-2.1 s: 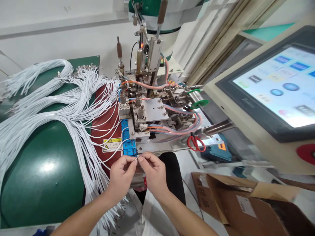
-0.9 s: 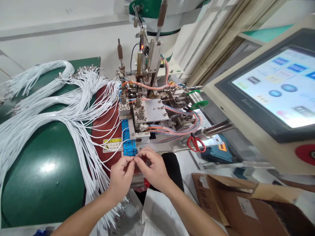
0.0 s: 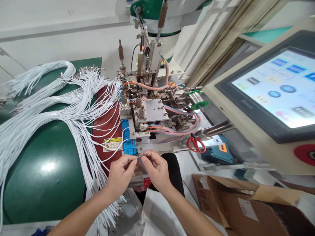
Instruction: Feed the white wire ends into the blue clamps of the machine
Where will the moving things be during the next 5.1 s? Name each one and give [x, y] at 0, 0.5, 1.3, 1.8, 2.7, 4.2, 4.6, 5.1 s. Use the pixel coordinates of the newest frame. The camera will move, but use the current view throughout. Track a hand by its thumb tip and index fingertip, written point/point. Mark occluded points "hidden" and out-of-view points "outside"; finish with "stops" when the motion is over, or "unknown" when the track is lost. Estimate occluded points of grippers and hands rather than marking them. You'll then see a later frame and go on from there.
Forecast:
white wire: [137, 157] [134, 156] [128, 152] [128, 152] [117, 147] stops
white wire: hidden hidden hidden hidden [127, 190] [137, 156] stops
left hand: [136, 161]/[137, 162] [131, 160]/[134, 155] [123, 154]/[130, 154] [123, 155]/[130, 155] [120, 185]/[121, 190] [135, 159]/[137, 159] [136, 159]/[138, 163] [135, 160]/[137, 162]
right hand: [142, 157]/[140, 161] [142, 154]/[141, 159] [141, 151]/[140, 156] [139, 147]/[142, 156] [153, 147]/[152, 156] [144, 153]/[142, 156] [140, 156]/[141, 160] [138, 156]/[139, 160]

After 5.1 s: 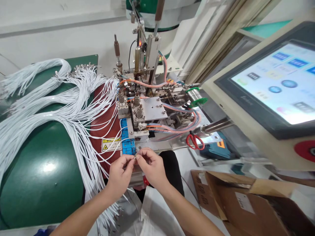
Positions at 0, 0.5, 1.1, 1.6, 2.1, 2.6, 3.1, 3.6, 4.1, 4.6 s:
white wire: [135, 157] [134, 158] [135, 162] [136, 157] [133, 157] [131, 152] [130, 152] [115, 149] stops
white wire: hidden hidden hidden hidden hidden hidden hidden hidden [131, 175] [141, 159]
left hand: [134, 160]/[136, 162] [132, 160]/[134, 160] [134, 166]/[135, 171] [133, 160]/[134, 163] [130, 160]/[132, 155] [125, 153]/[129, 154] [124, 152]/[128, 154] [122, 159]/[126, 154] [124, 176]/[125, 177] [139, 160]/[142, 152]
right hand: [137, 156]/[138, 160] [138, 156]/[138, 161] [139, 161]/[139, 167] [140, 156]/[138, 158] [142, 155]/[142, 159] [138, 151]/[140, 155] [138, 146]/[140, 155] [147, 142]/[146, 151] [154, 150]/[148, 157] [144, 157]/[142, 159]

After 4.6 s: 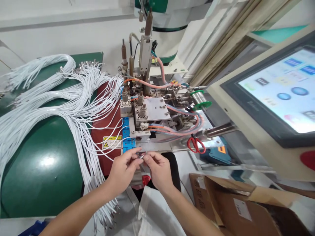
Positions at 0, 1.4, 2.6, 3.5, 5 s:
white wire: [141, 158] [138, 154] [135, 156] [134, 154] [130, 150]
left hand: [139, 159]/[142, 151] [135, 157]/[137, 163] [131, 160]/[133, 162] [133, 157]/[133, 151] [124, 151]/[128, 151]
right hand: [144, 157]/[142, 159] [140, 153]/[139, 156] [138, 156]/[139, 163] [140, 155]/[137, 158] [139, 145]/[140, 153]

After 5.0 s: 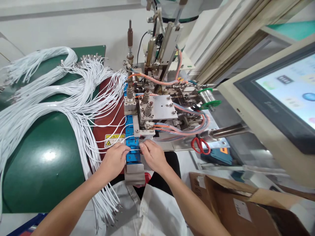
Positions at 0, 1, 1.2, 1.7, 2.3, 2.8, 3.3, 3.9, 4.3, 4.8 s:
white wire: [134, 150] [120, 144] stops
white wire: hidden hidden [111, 189] [143, 158] [139, 153] [141, 157] [143, 155] [140, 153] [139, 156] [138, 155]
left hand: [126, 150]/[131, 150] [119, 182]/[118, 185] [116, 185]/[113, 193] [138, 161]/[142, 156] [138, 156]/[140, 156] [141, 160]/[142, 158] [139, 156]/[143, 155] [138, 155]/[139, 155] [137, 158]/[139, 159] [135, 157]/[136, 159]
right hand: [142, 144]/[144, 153] [158, 143]/[154, 151] [160, 144]/[156, 153] [154, 156]/[151, 156] [144, 153]/[141, 156] [145, 154]/[144, 157] [149, 151]/[146, 155] [143, 153]/[142, 157] [144, 155]/[144, 159] [141, 155]/[141, 161]

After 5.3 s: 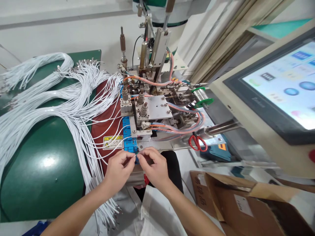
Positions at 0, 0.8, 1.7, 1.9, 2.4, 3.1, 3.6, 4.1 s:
white wire: [136, 155] [129, 152] [127, 151] [129, 152] [117, 147] stops
white wire: hidden hidden hidden hidden [110, 191] [136, 161] [139, 157] [137, 154]
left hand: [133, 158]/[135, 160] [125, 153]/[129, 154] [125, 154]/[129, 154] [124, 156]/[128, 154] [106, 189]/[110, 195] [130, 165]/[135, 163] [137, 159]/[138, 157] [135, 157]/[135, 157]
right hand: [140, 155]/[139, 158] [142, 150]/[141, 154] [140, 145]/[143, 154] [141, 144]/[144, 154] [156, 142]/[153, 152] [147, 157]/[143, 157] [143, 155]/[141, 158] [143, 157]/[137, 155]

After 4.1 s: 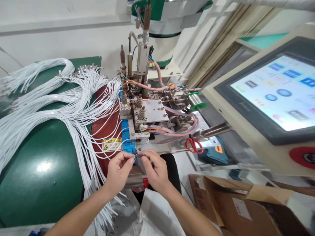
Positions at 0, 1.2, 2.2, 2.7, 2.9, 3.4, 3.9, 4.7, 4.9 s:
white wire: [136, 155] [135, 154] [135, 155] [137, 168] [137, 157] [137, 156] [132, 152] [129, 151] [130, 151]
left hand: [134, 158]/[134, 159] [131, 159]/[134, 158] [132, 158]/[134, 160] [134, 168]/[136, 173] [133, 160]/[134, 163] [134, 160]/[134, 163] [124, 155]/[128, 156] stops
right hand: [142, 158]/[136, 156] [140, 153]/[137, 156] [138, 157]/[136, 160] [142, 166]/[142, 170] [140, 157]/[141, 164] [139, 156]/[138, 159] [141, 151]/[140, 156] [141, 150]/[140, 156] [139, 147]/[142, 156]

